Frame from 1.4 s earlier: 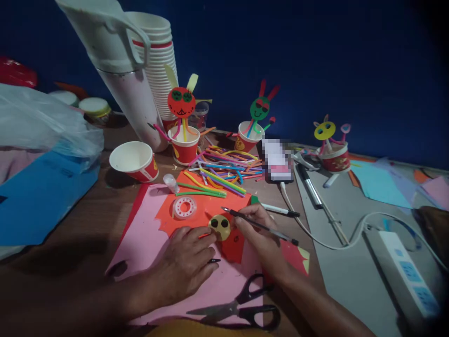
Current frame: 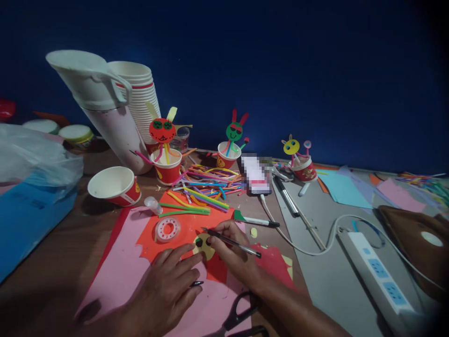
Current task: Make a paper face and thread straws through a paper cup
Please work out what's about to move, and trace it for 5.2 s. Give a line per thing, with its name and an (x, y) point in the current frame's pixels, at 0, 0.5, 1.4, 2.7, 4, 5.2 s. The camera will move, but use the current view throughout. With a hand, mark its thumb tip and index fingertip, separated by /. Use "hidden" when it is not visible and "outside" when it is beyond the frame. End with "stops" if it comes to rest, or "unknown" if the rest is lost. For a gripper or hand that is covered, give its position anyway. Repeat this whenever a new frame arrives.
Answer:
right hand: (213, 237)/(215, 235) (214, 236)/(218, 238) (210, 241)/(214, 245) (210, 241)/(211, 240) (208, 241)/(209, 241) (210, 241)/(212, 244)

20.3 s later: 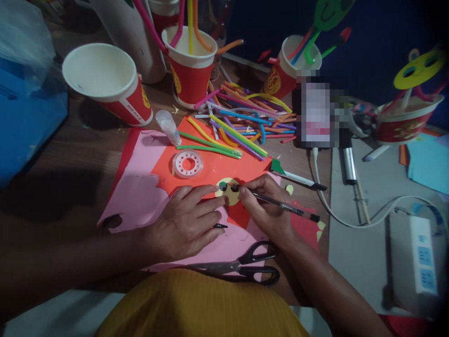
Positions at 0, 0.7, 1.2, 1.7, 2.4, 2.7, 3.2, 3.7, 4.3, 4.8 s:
black pen: (280, 203) (279, 202) (280, 201) (279, 200) (282, 231) (259, 240) (258, 237) (276, 226) (283, 208) (283, 208)
right hand: (241, 189)/(246, 193) (243, 188)/(247, 193) (242, 187)/(246, 190) (242, 185)/(246, 188) (256, 215)/(255, 205) (238, 227)/(236, 216) (237, 223)/(235, 211) (248, 212)/(249, 200) (248, 191)/(251, 194) (249, 191)/(251, 194)

